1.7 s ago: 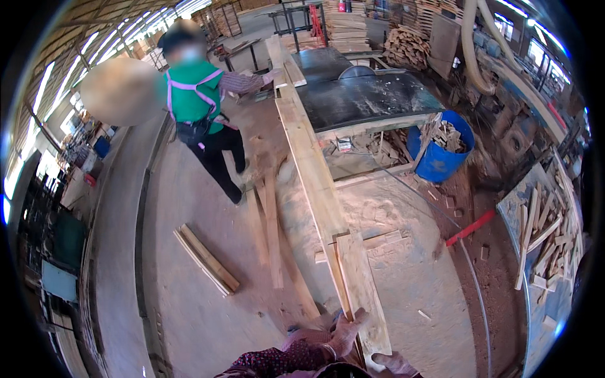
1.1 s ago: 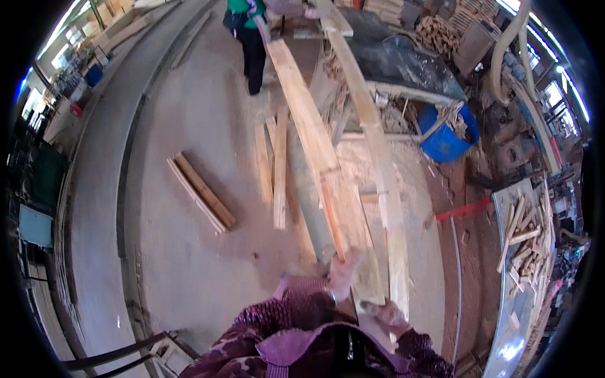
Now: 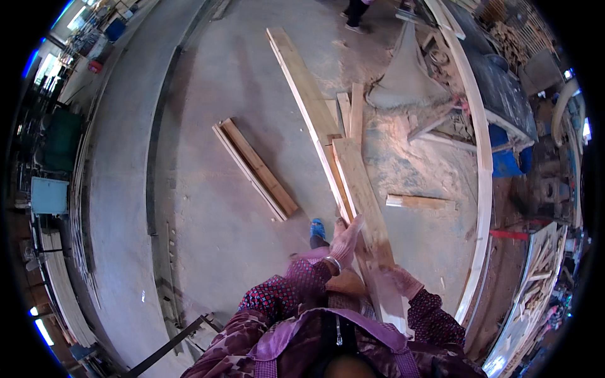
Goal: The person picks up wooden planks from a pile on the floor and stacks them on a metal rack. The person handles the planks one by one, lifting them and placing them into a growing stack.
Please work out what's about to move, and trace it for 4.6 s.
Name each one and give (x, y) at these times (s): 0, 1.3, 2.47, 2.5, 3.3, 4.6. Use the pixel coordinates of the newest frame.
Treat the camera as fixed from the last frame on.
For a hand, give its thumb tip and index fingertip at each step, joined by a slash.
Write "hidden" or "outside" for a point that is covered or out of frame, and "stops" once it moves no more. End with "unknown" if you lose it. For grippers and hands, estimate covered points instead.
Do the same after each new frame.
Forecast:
bundle of long narrow wooden planks: (357, 198) (207, 210) (233, 210) stops
left hand: (355, 217)/(350, 219) (199, 201)/(211, 208) (187, 214)/(192, 218) (187, 213)/(192, 217) (228, 187)/(227, 193) (393, 40)/(390, 38)
right hand: (381, 269)/(373, 269) (209, 236)/(229, 234) (218, 232)/(234, 232) (218, 234)/(233, 236) (297, 287)/(307, 291) (431, 74)/(433, 80)

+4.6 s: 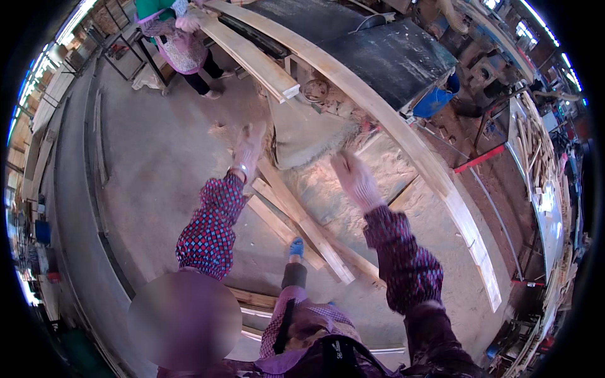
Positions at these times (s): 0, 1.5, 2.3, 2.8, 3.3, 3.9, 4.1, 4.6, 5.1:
bundle of long wide pale planks: (397, 128) (397, 128) (417, 139) (437, 138) (423, 124) (414, 118) (417, 127) (414, 124) (421, 113)
left hand: (267, 131)/(262, 123) (275, 106)/(268, 90) (417, 177)/(410, 181) (417, 175)/(404, 171) (418, 169)/(403, 176) (407, 180)/(410, 180) (406, 183)/(420, 180) (425, 170)/(405, 166) (427, 154)/(407, 149)
right hand: (337, 161)/(342, 157) (338, 239)/(348, 233) (453, 201)/(452, 196) (441, 202)/(436, 197) (437, 192)/(434, 185) (435, 198)/(441, 192) (432, 202)/(443, 188) (436, 196)/(444, 188) (438, 181)/(441, 174)

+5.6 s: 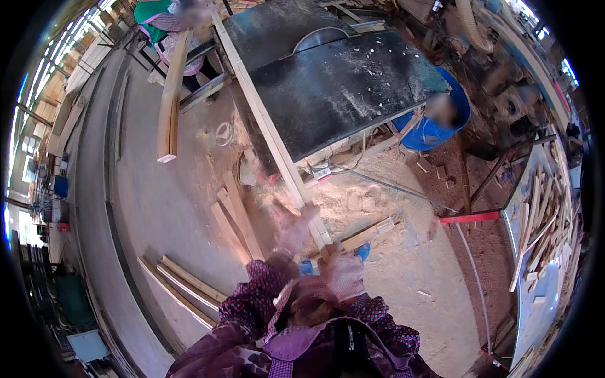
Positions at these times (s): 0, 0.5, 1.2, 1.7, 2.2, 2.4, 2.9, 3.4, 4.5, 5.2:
bundle of long wide pale planks: (295, 184) (286, 160) (286, 151) (287, 152) (299, 147) (309, 145) (356, 148) (375, 144) (313, 214) (218, 258)
left hand: (314, 205)/(275, 197) (310, 175)/(288, 171) (314, 174)/(297, 172) (314, 173)/(299, 170) (325, 168)/(310, 166) (338, 164)/(321, 162) (380, 171)/(377, 173) (369, 171)/(381, 168) (340, 258)/(344, 251) (250, 288)/(262, 282)
right hand: (322, 259)/(336, 253) (322, 259)/(335, 247) (325, 254)/(341, 248) (328, 253)/(343, 244) (340, 247)/(353, 239) (352, 241)/(364, 232) (387, 220)/(393, 212) (403, 211)/(410, 205) (358, 315)/(358, 298) (294, 322)/(297, 312)

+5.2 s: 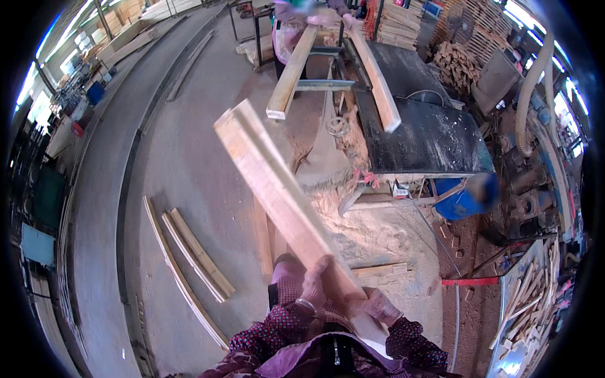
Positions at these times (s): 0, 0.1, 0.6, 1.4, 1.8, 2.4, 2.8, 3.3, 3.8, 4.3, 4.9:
bundle of long wide pale planks: (298, 222) (274, 230) (235, 237) (253, 119) (196, 53) (182, 58) (188, 64) (183, 65) (222, 80) (280, 102) (438, 140)
left hand: (326, 258)/(329, 260) (303, 260)/(306, 259) (232, 242)/(234, 217) (218, 130)/(218, 129) (184, 90)/(192, 86) (176, 68)/(182, 58) (179, 65)/(192, 62) (175, 65)/(189, 61) (188, 80)/(217, 77) (225, 125)/(265, 105) (448, 158)/(435, 124)
right hand: (351, 304)/(350, 297) (331, 298)/(339, 290) (242, 253)/(260, 246) (220, 141)/(223, 137) (163, 80)/(162, 63) (178, 96)/(200, 84) (182, 110)/(205, 104) (179, 125)/(203, 119) (182, 167)/(214, 174) (221, 208)/(251, 214) (382, 252)/(413, 259)

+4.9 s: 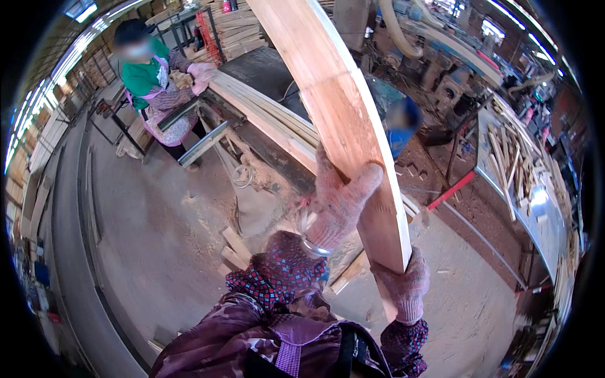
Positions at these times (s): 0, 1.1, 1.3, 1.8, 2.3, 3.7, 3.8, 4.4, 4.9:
bundle of long wide pale planks: (350, 142) (352, 251) (352, 283) (336, 302) (338, 296) (416, 354) (409, 357) (402, 317) (398, 236)
left hand: (377, 169)/(338, 133) (424, 273)/(387, 265) (419, 293)/(387, 285) (396, 309)/(363, 302) (393, 305)/(364, 295) (468, 333)/(431, 329) (466, 333)/(430, 327) (451, 306)/(431, 297) (441, 256)/(429, 251)
right hand: (371, 268)/(401, 249) (439, 300)/(442, 278) (438, 303)/(440, 282) (435, 306)/(434, 284) (436, 303)/(435, 281) (453, 302)/(443, 283) (449, 303)/(439, 283) (455, 293)/(449, 270) (464, 281)/(461, 263)

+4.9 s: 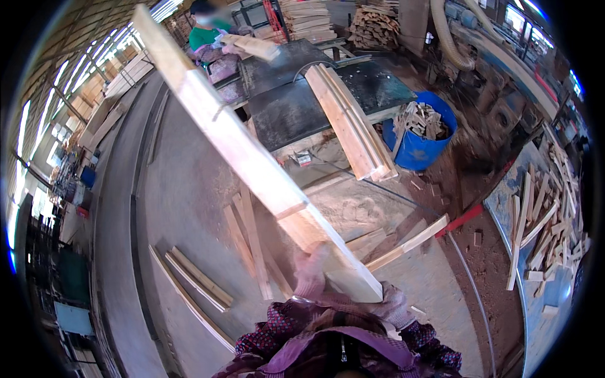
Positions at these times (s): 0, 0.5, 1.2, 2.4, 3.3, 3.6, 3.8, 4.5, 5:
bundle of long wide pale planks: (284, 198) (318, 191) (267, 211) (260, 253) (267, 228) (289, 196) (286, 188) (292, 178) (293, 192)
stack of shorter sawn boards: (351, 121) (351, 121) (351, 121) (347, 121) (340, 126) (337, 137) (340, 136) (339, 140) (334, 149)
left hand: (321, 244)/(317, 235) (348, 232)/(345, 228) (289, 236)/(297, 239) (268, 264)/(276, 263) (283, 239)/(288, 239) (302, 211)/(304, 210) (301, 210)/(301, 206) (299, 208)/(308, 207) (312, 230)/(317, 229)
right hand: (359, 304)/(376, 286) (366, 308)/(379, 297) (323, 295)/(343, 287) (373, 163)/(396, 149) (347, 163)/(373, 153) (332, 174)/(336, 174) (331, 175)/(334, 175) (343, 186)/(345, 183) (343, 205)/(348, 203)

